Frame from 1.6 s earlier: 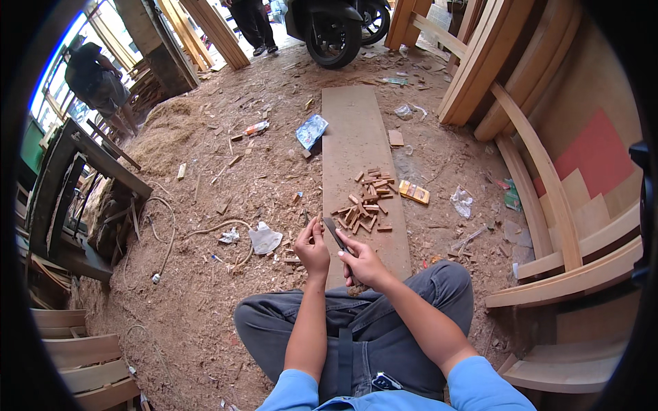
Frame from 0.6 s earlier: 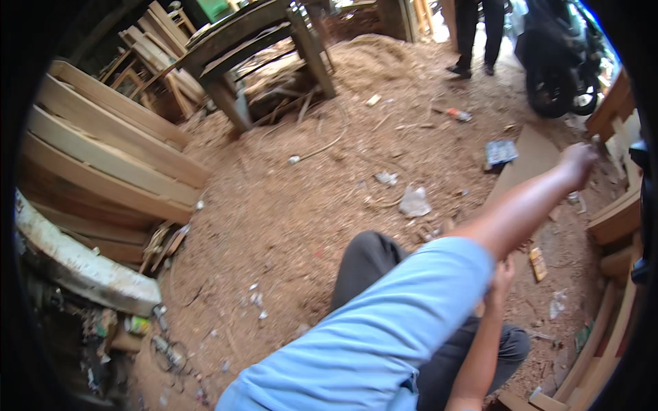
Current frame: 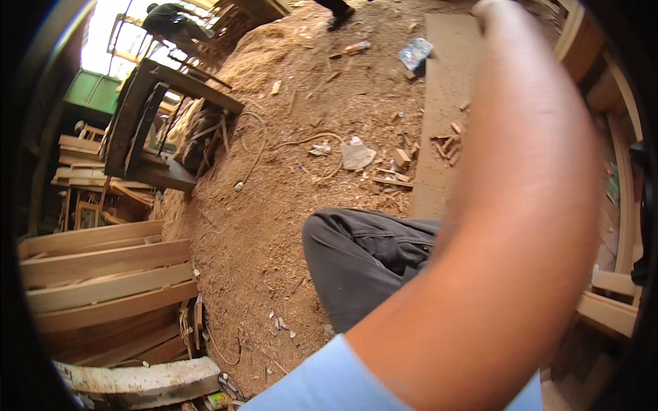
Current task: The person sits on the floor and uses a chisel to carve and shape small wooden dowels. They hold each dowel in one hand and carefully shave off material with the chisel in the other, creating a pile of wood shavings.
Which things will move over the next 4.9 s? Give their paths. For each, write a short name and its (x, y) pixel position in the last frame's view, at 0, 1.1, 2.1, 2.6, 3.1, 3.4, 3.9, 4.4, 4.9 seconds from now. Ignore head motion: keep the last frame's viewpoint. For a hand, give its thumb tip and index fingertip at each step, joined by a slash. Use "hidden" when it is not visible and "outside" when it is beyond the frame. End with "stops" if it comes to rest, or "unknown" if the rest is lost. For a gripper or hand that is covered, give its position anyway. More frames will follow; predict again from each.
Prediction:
metal chisel with worn wooden handle: hidden (435, 172) (433, 176) (432, 172) (445, 162) (431, 173) (429, 175) (490, 141) (430, 174)
small wooden dowel: hidden (405, 131) (414, 140) (417, 141) (414, 137) (411, 136) (413, 138) (431, 149) (412, 137)
left hand: (493, 52)/(487, 50) (403, 138)/(404, 134) (415, 146)/(415, 140) (417, 146)/(418, 141) (412, 144)/(415, 141) (404, 141)/(411, 142) (408, 143)/(415, 142) (423, 152)/(425, 150) (406, 144)/(408, 141)
right hand: (462, 162)/(472, 141) (426, 182)/(432, 153) (426, 188)/(430, 159) (426, 181)/(432, 156) (444, 163)/(453, 142) (423, 182)/(427, 154) (423, 184)/(426, 156) (474, 144)/(487, 126) (423, 180)/(427, 156)

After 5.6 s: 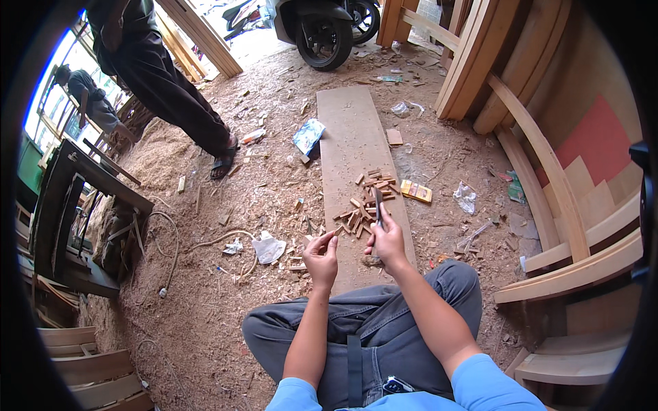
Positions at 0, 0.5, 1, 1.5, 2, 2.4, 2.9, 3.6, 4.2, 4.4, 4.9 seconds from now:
metal chisel with worn wooden handle: (378, 221) (342, 258) (347, 255) (345, 256) (345, 256) (346, 256) (346, 256) (348, 256) (345, 256) (344, 254) (345, 249)
small wooden dowel: (338, 230) (320, 227) stops
left hand: (332, 237)/(331, 232) (319, 235)/(315, 229) (325, 233)/(322, 226) (322, 235)/(320, 228) (322, 234)/(323, 227) (323, 235)/(323, 226) (324, 233)/(326, 225) (323, 232)/(324, 226) (322, 233)/(324, 226) stops
right hand: (370, 226)/(380, 206) (338, 267)/(336, 242) (341, 264)/(342, 238) (340, 266)/(340, 240) (340, 266)/(340, 240) (341, 266)/(339, 240) (341, 266)/(339, 240) (342, 265)/(342, 239) (341, 263)/(338, 241) (340, 260)/(339, 237) (342, 255)/(341, 233)

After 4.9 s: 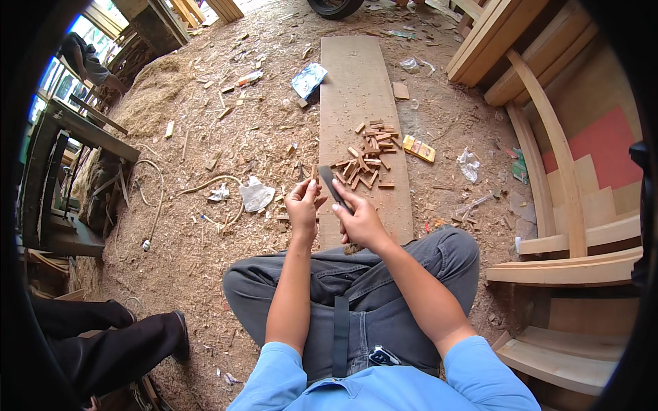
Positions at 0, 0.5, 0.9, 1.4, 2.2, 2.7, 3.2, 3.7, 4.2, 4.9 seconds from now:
metal chisel with worn wooden handle: (339, 200) (336, 207) (382, 170) (337, 205) (336, 206) (343, 202) (343, 200) (344, 197) (338, 205) (367, 176)
small wooden dowel: (314, 173) (313, 177) (341, 188) (314, 177) (314, 176) (328, 176) (320, 175) (323, 172) (316, 173) (331, 179)
left hand: (311, 181)/(315, 179) (313, 181)/(317, 176) (334, 192)/(335, 190) (312, 182)/(316, 179) (313, 184)/(312, 177) (324, 186)/(323, 179) (321, 183)/(316, 176) (322, 181)/(321, 172) (315, 182)/(314, 175) (324, 187)/(323, 180)
right hand: (336, 207)/(336, 183) (331, 213)/(330, 192) (370, 174)/(378, 160) (330, 208)/(332, 187) (330, 209)/(331, 188) (336, 202)/(338, 184) (335, 202)/(339, 181) (335, 203)/(340, 180) (331, 209)/(333, 185) (358, 182)/(365, 165)

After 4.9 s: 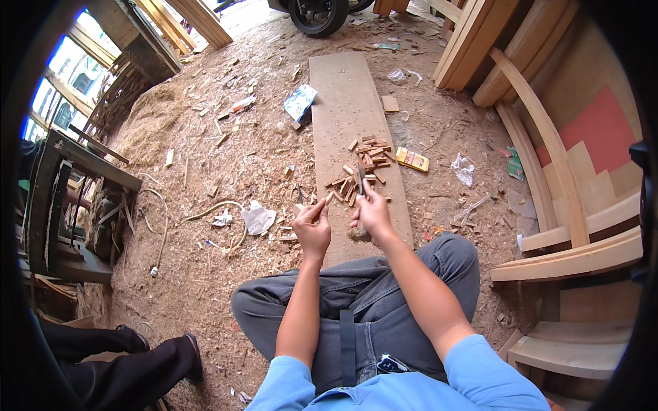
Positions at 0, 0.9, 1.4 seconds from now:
metal chisel with worn wooden handle: (362, 192) (336, 228) (336, 221)
small wooden dowel: (328, 198) (314, 194) (312, 193)
left hand: (322, 207)/(321, 200) (312, 203)/(311, 197) (309, 200)/(308, 196)
right hand: (354, 199)/(360, 182) (331, 226)/(330, 207) (331, 223)/(330, 203)

